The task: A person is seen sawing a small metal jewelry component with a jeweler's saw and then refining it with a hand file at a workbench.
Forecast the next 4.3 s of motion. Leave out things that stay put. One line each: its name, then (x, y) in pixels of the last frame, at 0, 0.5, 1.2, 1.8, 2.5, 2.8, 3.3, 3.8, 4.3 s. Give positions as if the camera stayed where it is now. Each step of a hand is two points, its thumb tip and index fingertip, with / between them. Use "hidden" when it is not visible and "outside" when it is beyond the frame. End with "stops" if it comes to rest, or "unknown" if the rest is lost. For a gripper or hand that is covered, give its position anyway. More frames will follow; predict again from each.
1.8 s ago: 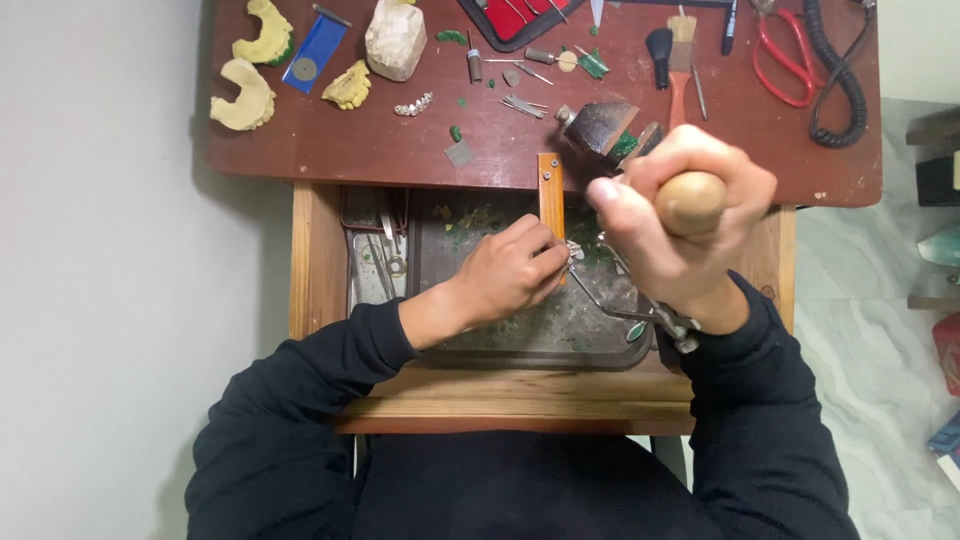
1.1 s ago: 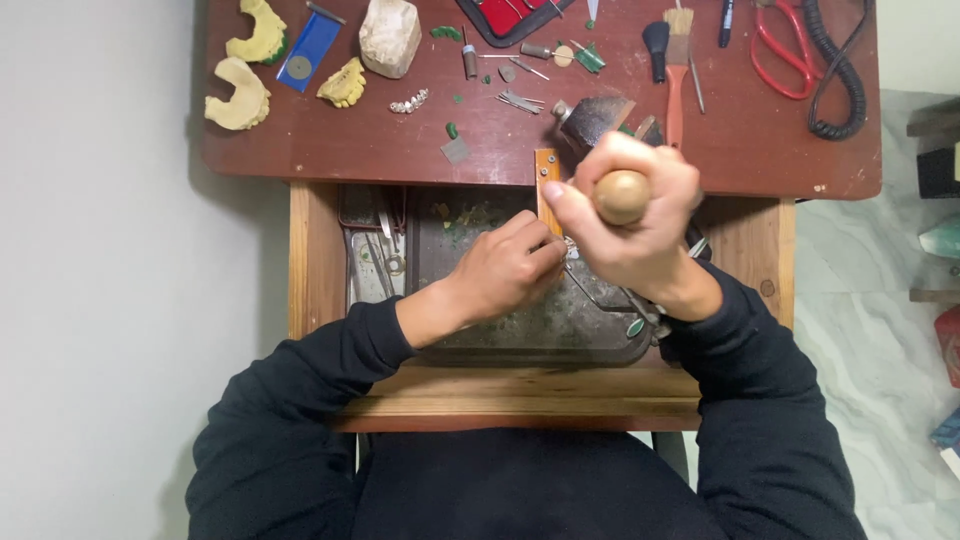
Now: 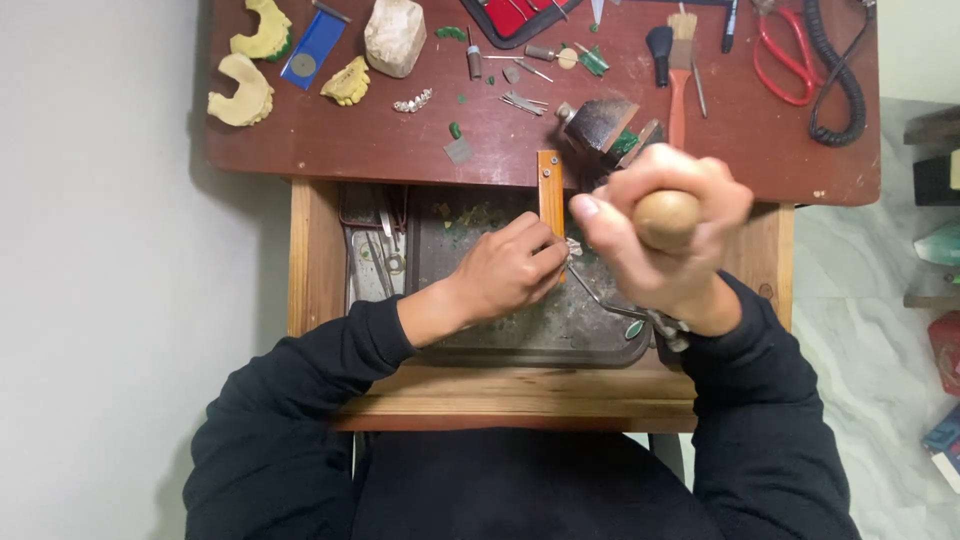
jeweler's saw with wooden handle: (638, 280) (633, 275) (603, 273) (640, 273) (601, 272) (612, 274) stops
right hand: (582, 185)/(615, 219) (582, 183)/(602, 212) (548, 187)/(567, 210) (569, 184)/(595, 210) (533, 189)/(555, 208) (550, 191)/(572, 215) (543, 188)/(568, 214) (545, 186)/(567, 208) (555, 179)/(578, 208)

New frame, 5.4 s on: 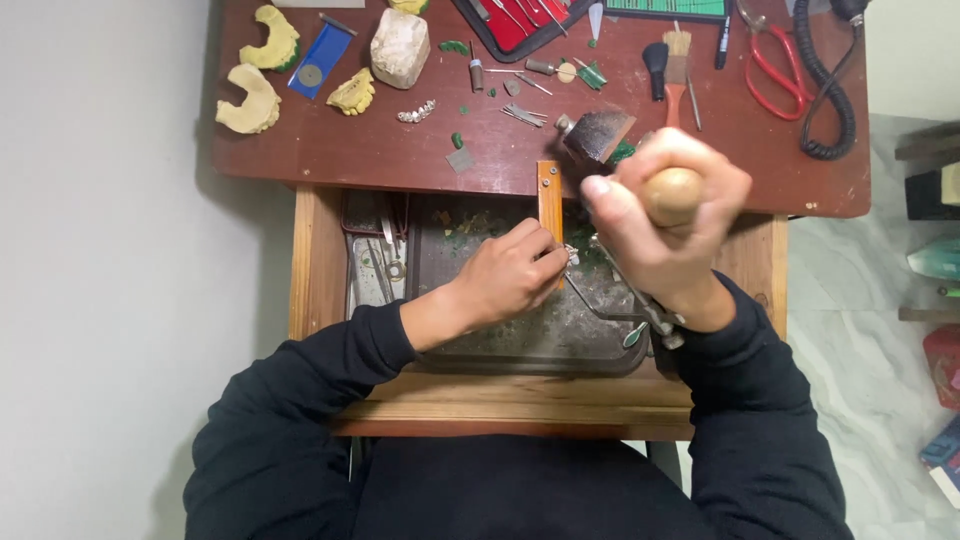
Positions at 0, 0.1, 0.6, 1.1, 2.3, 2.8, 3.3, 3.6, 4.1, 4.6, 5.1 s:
jeweler's saw with wooden handle: (631, 279) (602, 276) (603, 278) (606, 275) (617, 277) (622, 276) (659, 314) (736, 349) (868, 436) (804, 433) (790, 424)
small silver jewelry casting: (570, 255) hidden hidden hidden (570, 255) (571, 254) (608, 278) (647, 303) (785, 429) (805, 446) (804, 445)
left hand: (561, 266)/(556, 263) (568, 265)/(558, 251) (562, 265)/(552, 258) (563, 263)/(551, 257) (564, 264)/(557, 261) (559, 259)/(552, 263) (592, 294)/(592, 254) (581, 317)/(584, 242) (535, 264)/(551, 226) (723, 468)/(770, 417) (757, 480)/(779, 430)
right hand: (593, 169)/(620, 202) (542, 190)/(562, 212) (544, 190)/(565, 212) (546, 181)/(570, 204) (566, 172)/(590, 195) (572, 165)/(601, 194) (597, 234)/(633, 282) (841, 353)/(877, 385) outside outside outside

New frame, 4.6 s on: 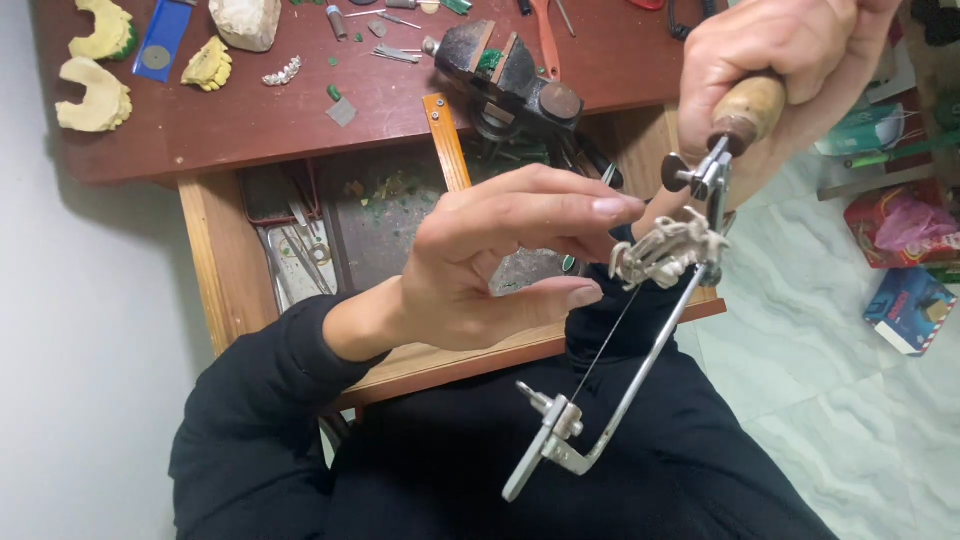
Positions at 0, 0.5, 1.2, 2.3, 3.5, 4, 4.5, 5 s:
jeweler's saw with wooden handle: (682, 255) (671, 253) (645, 182) (510, 143) (524, 144) (508, 163) (503, 175) (508, 147)
small silver jewelry casting: (667, 251) (668, 251) (546, 183) hidden (469, 161) (487, 169) (484, 171) hidden
left hand: (597, 290)/(610, 214) (627, 290)/(621, 225) (461, 153)/(459, 110) (467, 179)/(463, 180) (467, 175)/(466, 170) (473, 195)/(477, 193) (466, 196)/(478, 192) (473, 183)/(466, 175)
right hand: outside/(820, 59) outside/(794, 49) (760, 17)/(762, 34) (446, 104)/(487, 135) (460, 122)/(499, 153) (499, 260)/(537, 274) (478, 279)/(530, 299) (445, 113)/(483, 137)

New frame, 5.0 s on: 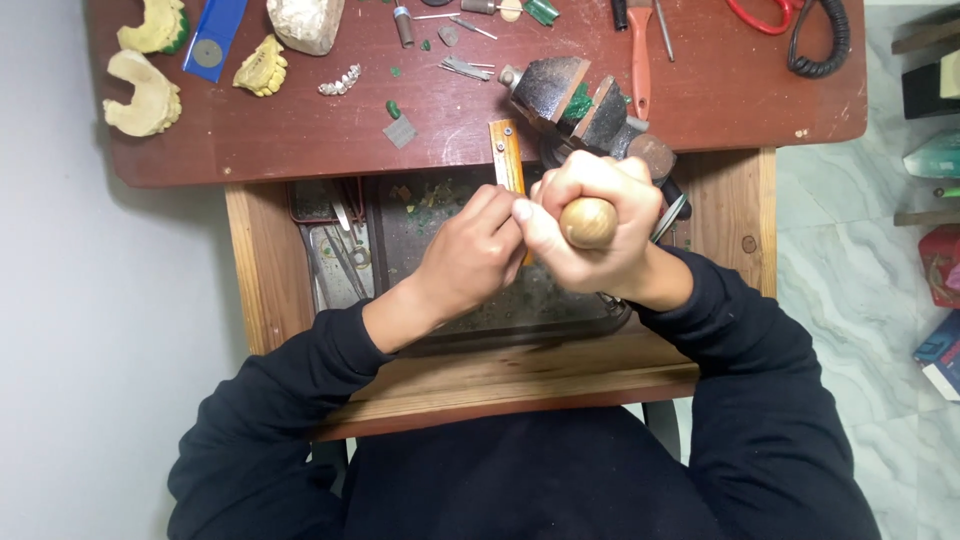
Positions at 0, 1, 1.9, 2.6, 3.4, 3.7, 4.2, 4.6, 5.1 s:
jeweler's saw with wooden handle: (588, 247) (577, 239) (594, 241) (570, 237) (585, 233) (587, 232) (581, 233) (576, 237) (573, 237)
right hand: (521, 199)/(560, 230) (512, 158)/(534, 182) (533, 141)/(569, 176) (523, 142)/(543, 166) (522, 127)/(559, 160) (524, 120)/(554, 144) (514, 123)/(539, 143) (515, 126)/(545, 149) (510, 127)/(538, 152)

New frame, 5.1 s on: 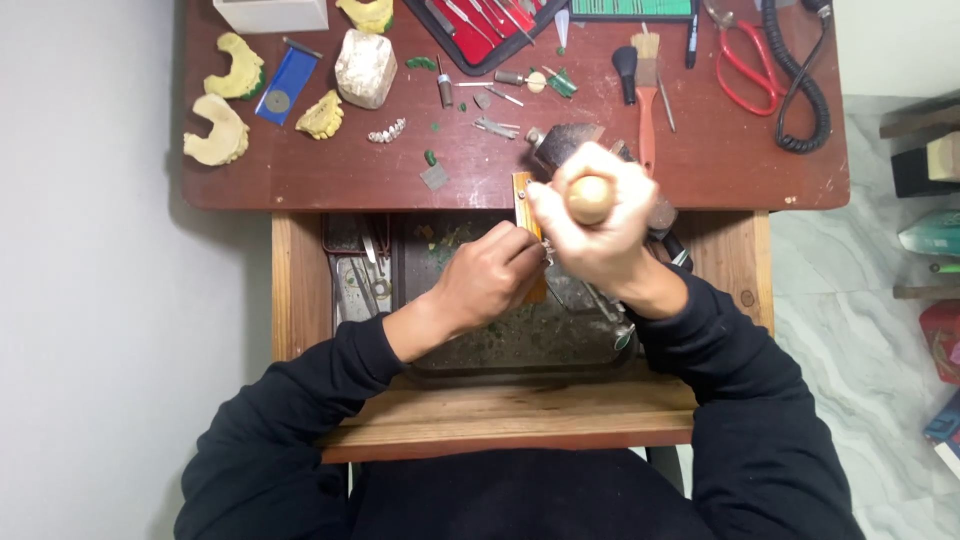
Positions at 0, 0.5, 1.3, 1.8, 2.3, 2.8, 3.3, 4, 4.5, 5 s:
right hand: (538, 174)/(561, 196) (546, 174)/(561, 192) (547, 168)/(575, 198) (545, 168)/(575, 196) (546, 164)/(573, 193) (545, 168)/(571, 188) (546, 165)/(570, 188) (542, 169)/(568, 194) (544, 165)/(567, 185) (548, 158)/(577, 180)

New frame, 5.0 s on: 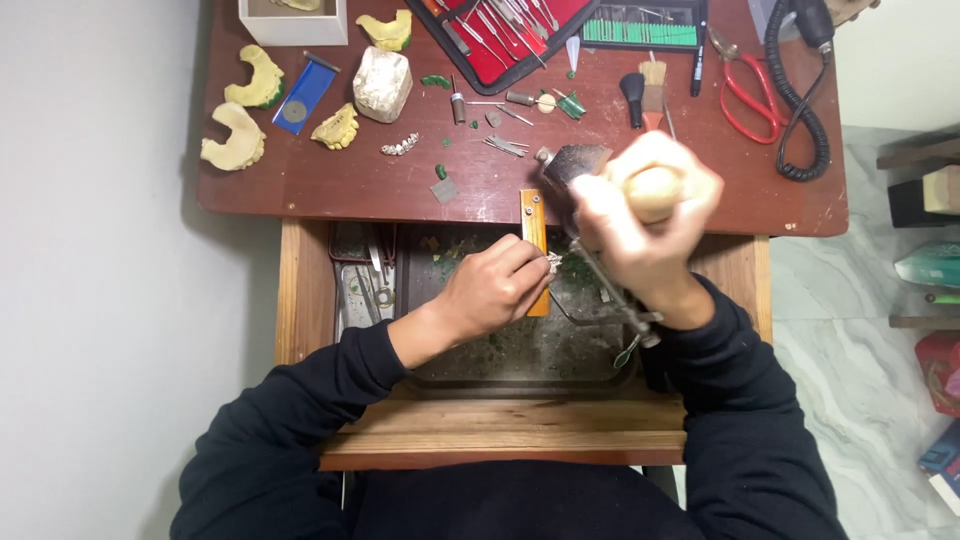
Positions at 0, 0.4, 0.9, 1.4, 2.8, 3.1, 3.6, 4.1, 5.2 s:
jeweler's saw with wooden handle: (612, 278) (600, 277) (662, 342) (650, 352) (610, 285) (621, 285) (618, 289) (633, 297) (615, 300)
small silver jewelry casting: (554, 262) (553, 256) (588, 290) (587, 293) (556, 255) (556, 259) (555, 260) (556, 255) hidden
left hand: (548, 268)/(544, 263) (550, 269)/(545, 263) (569, 301)/(576, 295) (570, 308)/(577, 295) (551, 263)/(546, 259) stops
right hand: (564, 172)/(591, 194) (553, 184)/(580, 208) (632, 322)/(666, 362) (607, 310)/(639, 328) (569, 190)/(594, 219) (577, 180)/(597, 201) (585, 182)/(613, 221) (619, 205)/(643, 244) (576, 236)/(593, 262)

